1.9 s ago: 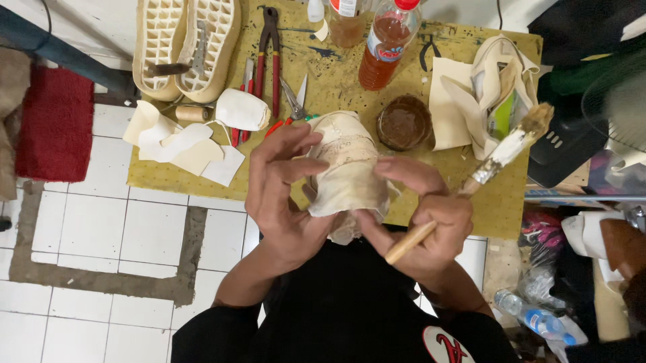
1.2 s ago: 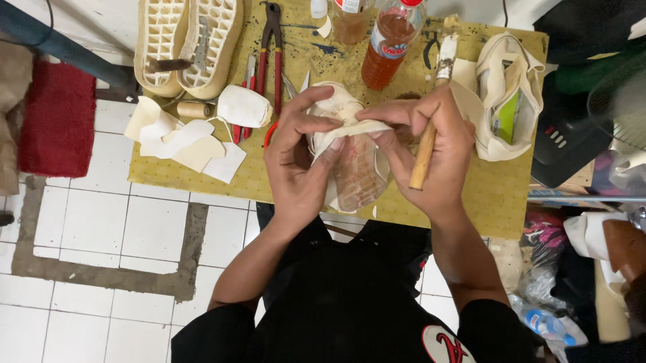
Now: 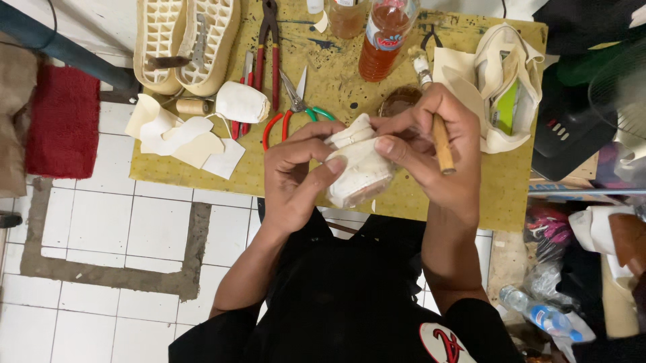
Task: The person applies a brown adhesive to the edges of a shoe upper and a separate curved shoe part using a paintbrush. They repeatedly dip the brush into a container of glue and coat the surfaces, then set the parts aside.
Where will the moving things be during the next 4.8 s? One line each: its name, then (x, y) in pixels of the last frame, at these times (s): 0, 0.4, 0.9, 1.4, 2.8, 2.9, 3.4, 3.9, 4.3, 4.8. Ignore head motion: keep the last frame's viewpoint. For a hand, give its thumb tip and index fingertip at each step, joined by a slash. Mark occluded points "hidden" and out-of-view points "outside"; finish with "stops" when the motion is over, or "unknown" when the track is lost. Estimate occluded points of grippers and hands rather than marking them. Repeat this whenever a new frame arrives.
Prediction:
cream shoe upper with brown underside: (358, 163) (359, 170) (354, 186) (345, 212) (256, 164) (253, 162) (277, 141) (289, 123) (298, 136) (298, 136)
wooden-handled paintbrush: (432, 111) (419, 115) (412, 138) (420, 148) (419, 158) (457, 121) (466, 109) (476, 96) (485, 85) hidden
plastic bottle of amber liquid with blue label: (386, 38) (386, 38) (386, 38) (386, 38) (386, 38) (386, 38) (386, 38) (384, 37) (425, 96) (425, 134)
red bottle cap: hidden hidden hidden hidden hidden hidden hidden hidden (477, 59) (573, 117)
left hand: (343, 166)/(342, 176) (338, 164)/(335, 182) (348, 190)/(326, 194) (323, 217)/(312, 184) (274, 218)/(272, 188) (302, 225)/(298, 199) (318, 209)/(314, 200) (338, 188)/(300, 179) (449, 131)/(438, 41) (408, 180)/(464, 126)
right hand: (377, 148)/(421, 140) (375, 147)/(414, 147) (368, 164)/(405, 166) (381, 185)/(411, 176) (379, 231)/(401, 195) (456, 163)/(444, 138) (433, 24)/outside outside (434, 52)/(476, 91) (573, 157)/(537, 134)

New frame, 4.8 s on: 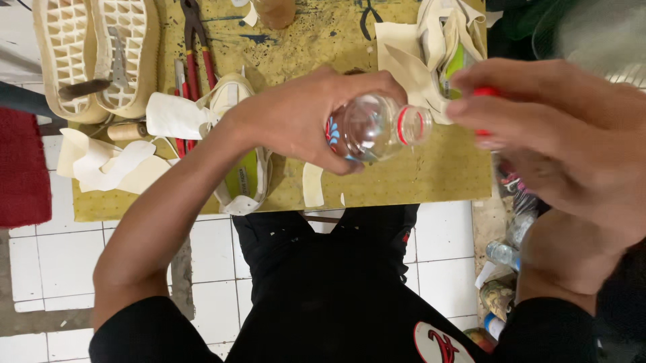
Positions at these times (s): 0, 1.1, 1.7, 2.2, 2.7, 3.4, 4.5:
wooden-handled paintbrush: hidden hidden hidden hidden (454, 85) (487, 94) (465, 136)
plastic bottle of amber liquid with blue label: (365, 128) (288, 70) (284, 69) (287, 73) (326, 71) (349, 59) (328, 36)
red bottle cap: (485, 106) (500, 153) (487, 139) (466, 120) (405, 70) (389, 48) outside
left hand: (356, 180)/(400, 116) (300, 98)/(324, 61) (299, 97)/(329, 63) (302, 103)/(331, 64) (315, 106)/(337, 60) (342, 101)/(359, 42) (350, 72)/outside
right hand: (507, 134)/(466, 118) (505, 175)/(500, 139) (486, 152)/(483, 130) (461, 137)/(460, 110) (403, 90)/(405, 58) (380, 50)/(403, 58) (498, 125)/(455, 106)

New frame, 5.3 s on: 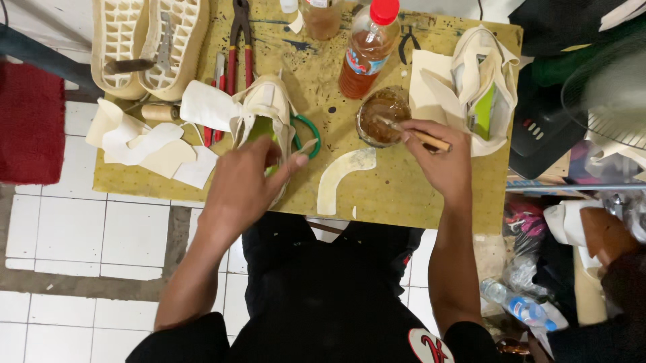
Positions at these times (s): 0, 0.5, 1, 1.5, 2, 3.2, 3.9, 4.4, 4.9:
cream shoe upper with brown underside: (264, 129) (223, 141) (245, 190) (233, 190) (228, 190) (225, 228) (227, 234) (223, 237) (249, 205)
wooden-handled paintbrush: (412, 132) (425, 131) (443, 133) (442, 141) (439, 141) (423, 274) (436, 283) (436, 281) (448, 277)
left hand: (309, 168)/(279, 170) (212, 181)/(217, 192) (290, 228)/(270, 191) (278, 257)/(243, 200) (309, 232)/(276, 192) (329, 244)/(328, 254) (326, 249)/(333, 242) (334, 239)/(326, 260) (322, 260)/(315, 197)
right hand: (406, 139)/(403, 131) (420, 129)/(415, 126) (442, 124)/(444, 129) (445, 131)/(440, 147) (446, 131)/(436, 144) (407, 278)/(407, 263) (418, 281)/(411, 270) (416, 280)/(412, 269) (423, 278)/(420, 268)

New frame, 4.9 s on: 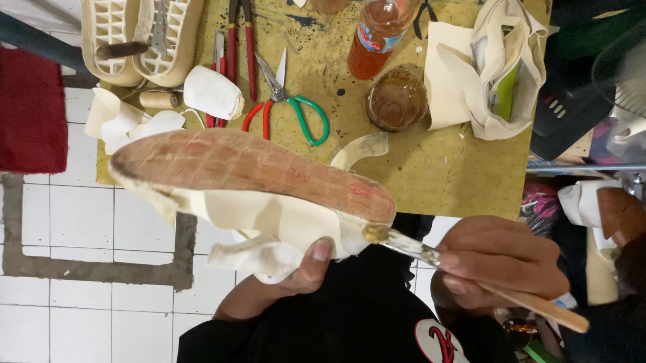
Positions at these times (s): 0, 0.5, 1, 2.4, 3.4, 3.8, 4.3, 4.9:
cream shoe upper with brown underside: (257, 200) (285, 186) (282, 180) (287, 179) (290, 185) (287, 182) (283, 180) (246, 213)
wooden-handled paintbrush: (472, 278) (467, 289) (466, 291) (498, 300) (491, 289) (502, 279) (452, 276) (436, 92)
left hand: (335, 255)/(326, 189) (338, 242)/(322, 193) (340, 246)/(315, 201) (347, 261)/(342, 227) (313, 216)/(291, 167) (318, 226)/(269, 175) (318, 221)/(277, 169) (195, 315)/(231, 235)
right hand: (445, 279)/(442, 267) (439, 289)/(432, 282) (434, 294)/(427, 284) (455, 295)/(448, 277) (468, 290)/(462, 287) (466, 277)/(462, 270) (427, 285)/(424, 274) (422, 100)/(421, 99)

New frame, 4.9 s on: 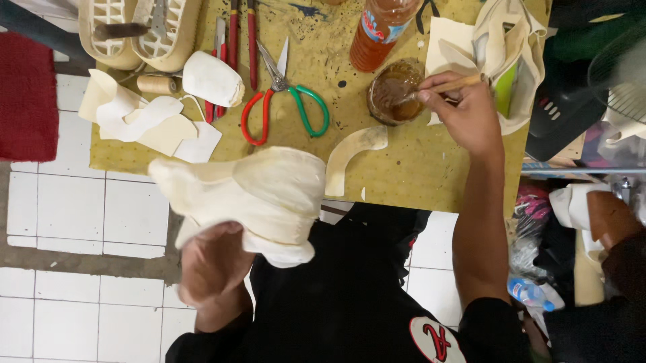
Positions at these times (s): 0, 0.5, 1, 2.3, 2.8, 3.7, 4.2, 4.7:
cream shoe upper with brown underside: (247, 200) (215, 194) (215, 184) (290, 162) (299, 164) (296, 163) (290, 164) (267, 185)
wooden-handled paintbrush: (439, 89) (467, 80) (471, 98) (436, 266) (451, 243) (455, 254) (450, 261) (446, 88)
left hand: (194, 300)/(232, 220) (229, 261)/(216, 201) (197, 251)/(176, 233) (304, 258)/(311, 228) (312, 267)/(312, 237) (306, 253)/(318, 216) (293, 241)/(304, 194) (269, 236)/(272, 218)
right hand: (425, 96)/(424, 95) (451, 77)/(454, 85) (457, 91)/(451, 109) (406, 265)/(405, 253) (415, 248)/(420, 243) (411, 261)/(411, 249) (421, 264)/(422, 259) (433, 96)/(430, 89)

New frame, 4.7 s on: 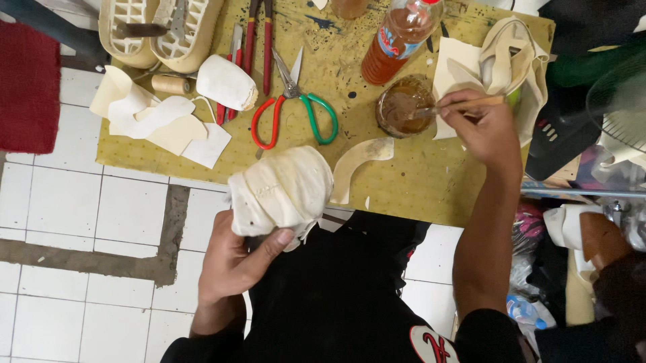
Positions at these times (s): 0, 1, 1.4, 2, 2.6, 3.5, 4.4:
cream shoe upper with brown underside: (283, 192) (322, 193) (330, 195) (327, 185) (328, 189) (334, 191) (324, 189)
wooden-handled paintbrush: (456, 107) (478, 114) (508, 110) (503, 113) (510, 107) (513, 106) (508, 103)
left hand: (282, 242)/(286, 224) (327, 237)/(331, 224) (333, 216)/(291, 236) (340, 227)/(338, 187) (336, 235)/(333, 206) (341, 238)/(309, 161) (331, 230)/(295, 182)
right hand: (444, 113)/(441, 107) (478, 106)/(469, 123) (528, 104)/(516, 111) (521, 107)/(506, 113) (525, 104)/(510, 101) (530, 106)/(514, 102) (526, 101)/(510, 100)

